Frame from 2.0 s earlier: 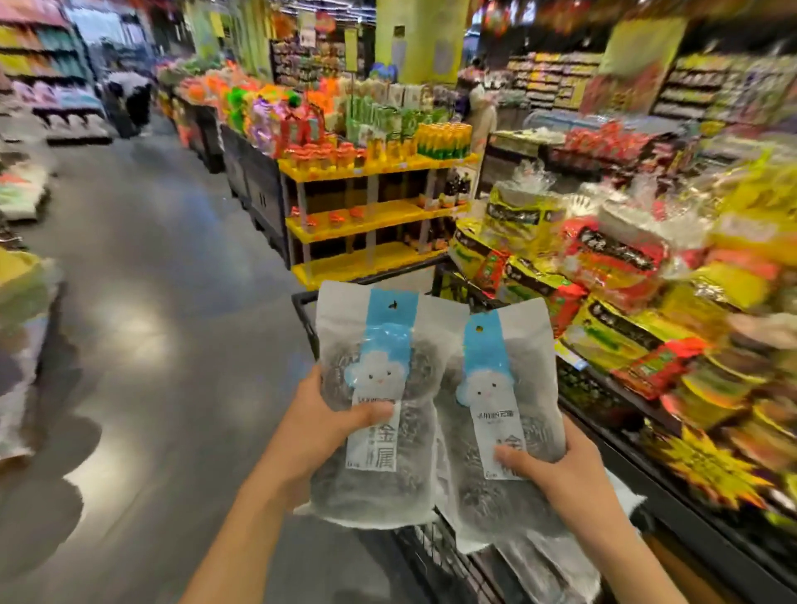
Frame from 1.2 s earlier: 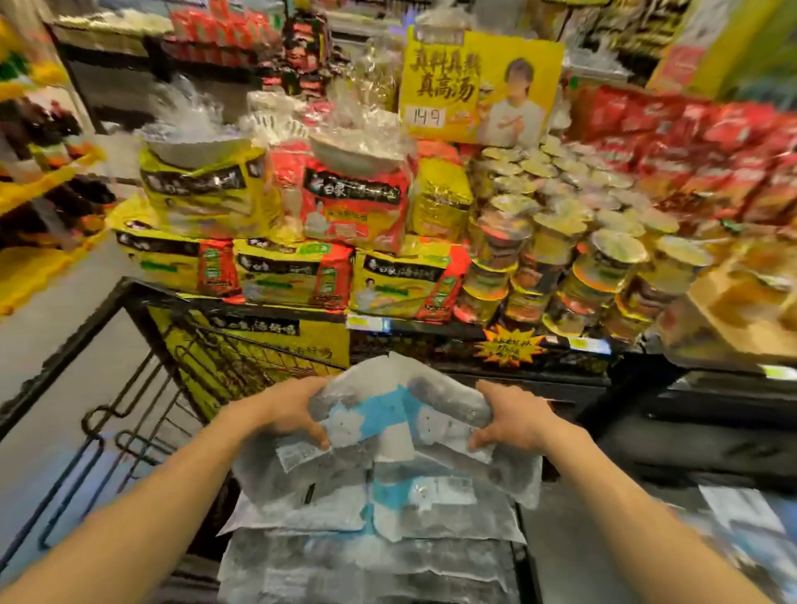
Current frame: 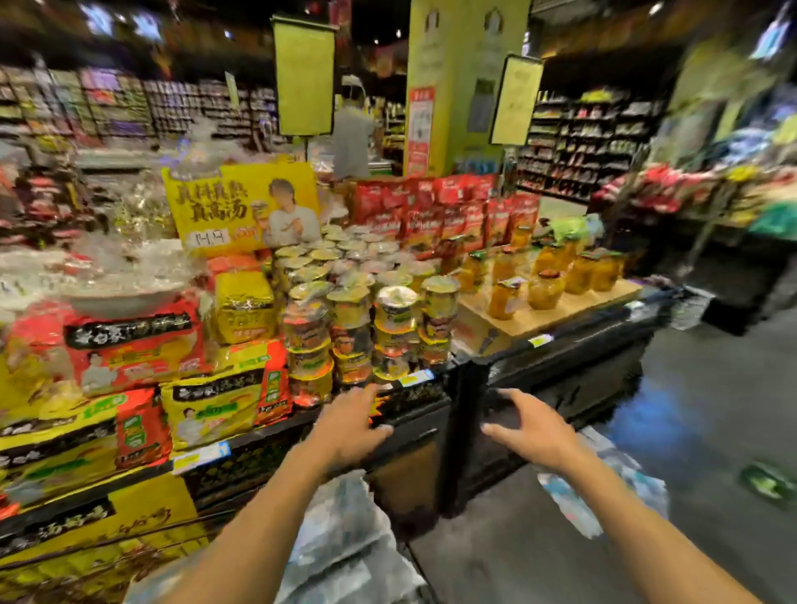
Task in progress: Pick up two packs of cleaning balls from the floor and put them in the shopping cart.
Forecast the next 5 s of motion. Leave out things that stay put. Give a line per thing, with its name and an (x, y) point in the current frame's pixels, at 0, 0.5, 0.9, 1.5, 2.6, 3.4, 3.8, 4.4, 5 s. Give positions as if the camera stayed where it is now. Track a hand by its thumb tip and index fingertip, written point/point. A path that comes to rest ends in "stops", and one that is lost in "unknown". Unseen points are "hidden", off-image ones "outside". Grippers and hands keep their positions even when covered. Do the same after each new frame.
blue-and-white pack of steel cleaning balls: (570, 501) (570, 501) (570, 501) (570, 501) (565, 484) (587, 457) (665, 379) (790, 261) outside
blue-and-white pack of steel cleaning balls: (645, 492) (645, 492) (645, 492) (645, 492) (643, 491) (659, 466) (743, 385) outside outside
left hand: (391, 428)/(379, 385) (699, 383)/(676, 349) (761, 392)/(738, 368) (714, 373)/(698, 366) (583, 473)/(566, 461) (604, 451)/(591, 441) (682, 368)/(671, 361) outside/(787, 251) outside
right hand: (474, 426)/(495, 391) outside outside (794, 396)/outside (644, 490)/(660, 498) (656, 472)/(661, 471) (743, 391)/(740, 386) outside outside

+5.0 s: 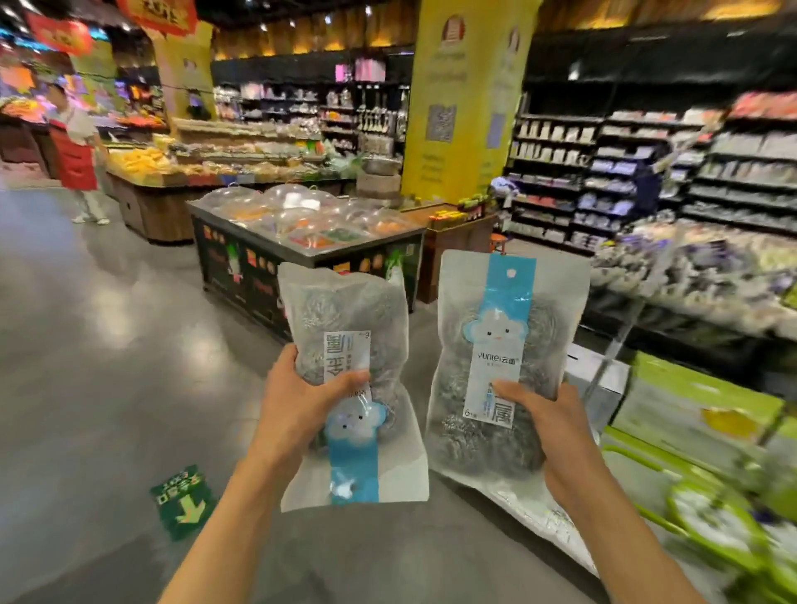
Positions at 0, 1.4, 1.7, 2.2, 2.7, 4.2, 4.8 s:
blue-and-white pack of steel cleaning balls: (350, 384) outside outside hidden hidden hidden hidden
blue-and-white pack of steel cleaning balls: (504, 367) outside hidden hidden hidden hidden hidden
left hand: (367, 378)/(337, 347) outside outside unknown
right hand: (491, 384)/(507, 357) outside unknown

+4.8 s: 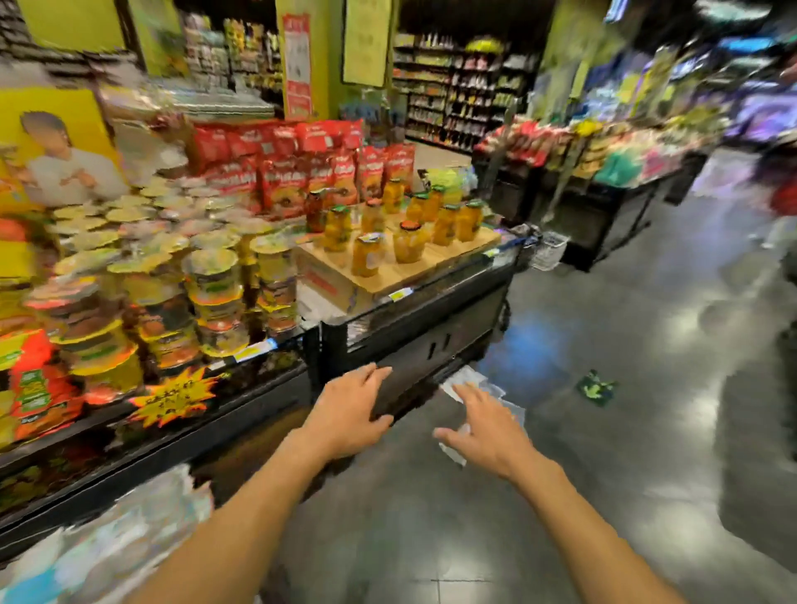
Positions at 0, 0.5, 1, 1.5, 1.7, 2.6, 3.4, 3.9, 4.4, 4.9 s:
blue-and-white pack of steel cleaning balls: (453, 450) (453, 450) (453, 450) (453, 450) (453, 450) (465, 438) (500, 363) (592, 216) (670, 208) outside
blue-and-white pack of steel cleaning balls: (513, 415) (513, 415) (513, 415) (513, 415) (513, 415) (508, 418) (539, 371) (636, 238) (729, 234) outside
left hand: (395, 413)/(389, 360) (539, 326)/(547, 290) (544, 274)/(548, 254) (542, 287)/(542, 275) (524, 325)/(521, 315) (476, 425)/(458, 416) (507, 356)/(505, 353) (596, 222)/(595, 214) (678, 209)/(684, 202) outside
right hand: (436, 426)/(454, 377) (605, 342)/(632, 320) (597, 284)/(622, 273) (579, 301)/(593, 296) (560, 335)/(573, 333) (504, 416)/(518, 427) (536, 378)/(542, 376) (634, 244)/(644, 242) (726, 235)/(747, 236) outside

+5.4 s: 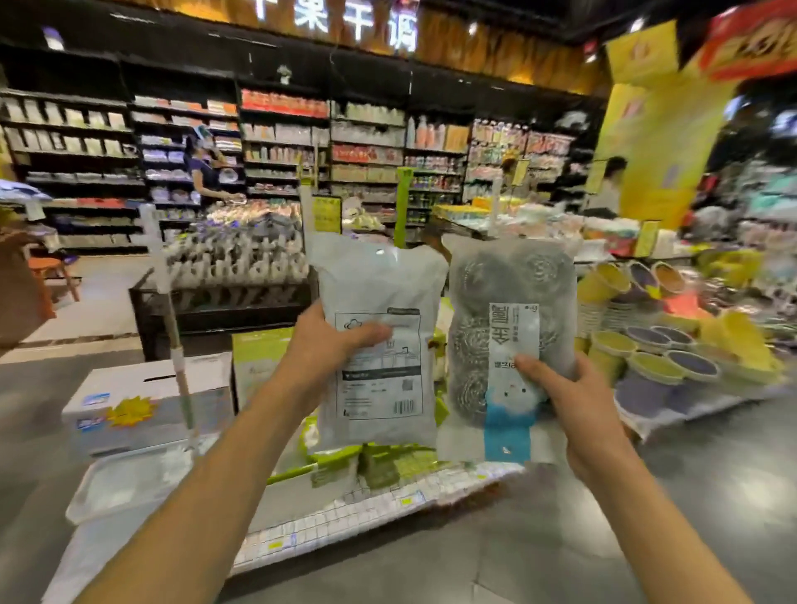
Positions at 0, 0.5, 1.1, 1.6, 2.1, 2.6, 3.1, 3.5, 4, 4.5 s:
blue-and-white pack of steel cleaning balls: (377, 345) (573, 327) outside outside outside outside outside hidden hidden hidden
blue-and-white pack of steel cleaning balls: (509, 349) (695, 365) outside outside outside outside outside hidden hidden hidden
left hand: (387, 337)/(371, 310) (581, 305)/(574, 287) outside outside outside unknown
right hand: (517, 359)/(524, 344) (688, 358)/(701, 351) outside outside unknown

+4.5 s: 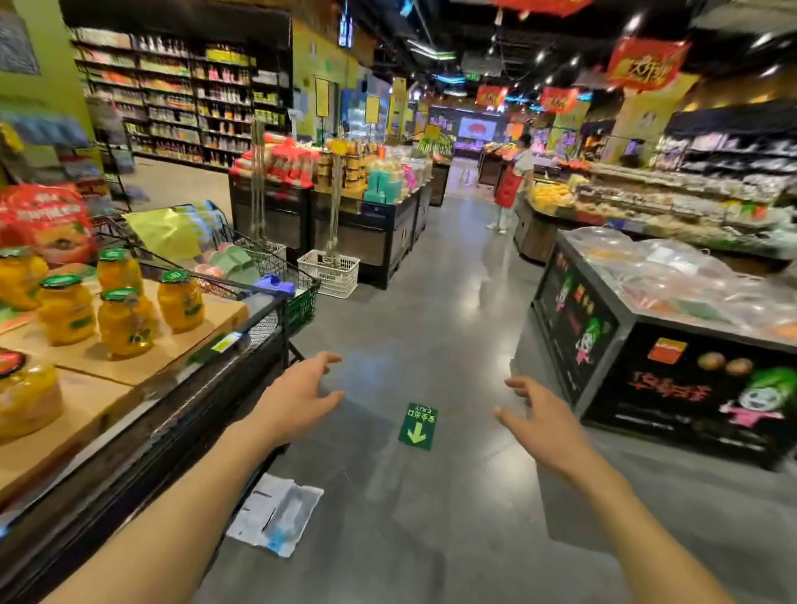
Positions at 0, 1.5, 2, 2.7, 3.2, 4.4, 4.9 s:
blue-and-white pack of steel cleaning balls: (259, 509) (259, 509) (259, 509) (270, 505) (315, 380) (573, 237) (714, 330)
blue-and-white pack of steel cleaning balls: (291, 519) (291, 519) (291, 519) (315, 510) (353, 382) (626, 260) (754, 382)
left hand: (342, 392)/(337, 357) (272, 455)/(264, 449) (267, 497)/(250, 493) (278, 501)/(266, 495) (319, 380)/(305, 374) (578, 238)/(579, 229) (719, 325)/(735, 319)
right hand: (492, 409)/(502, 382) (300, 445)/(295, 436) (288, 506)/(277, 501) (315, 512)/(305, 501) (355, 388)/(356, 384) (619, 253)/(635, 262) (736, 370)/(757, 382)

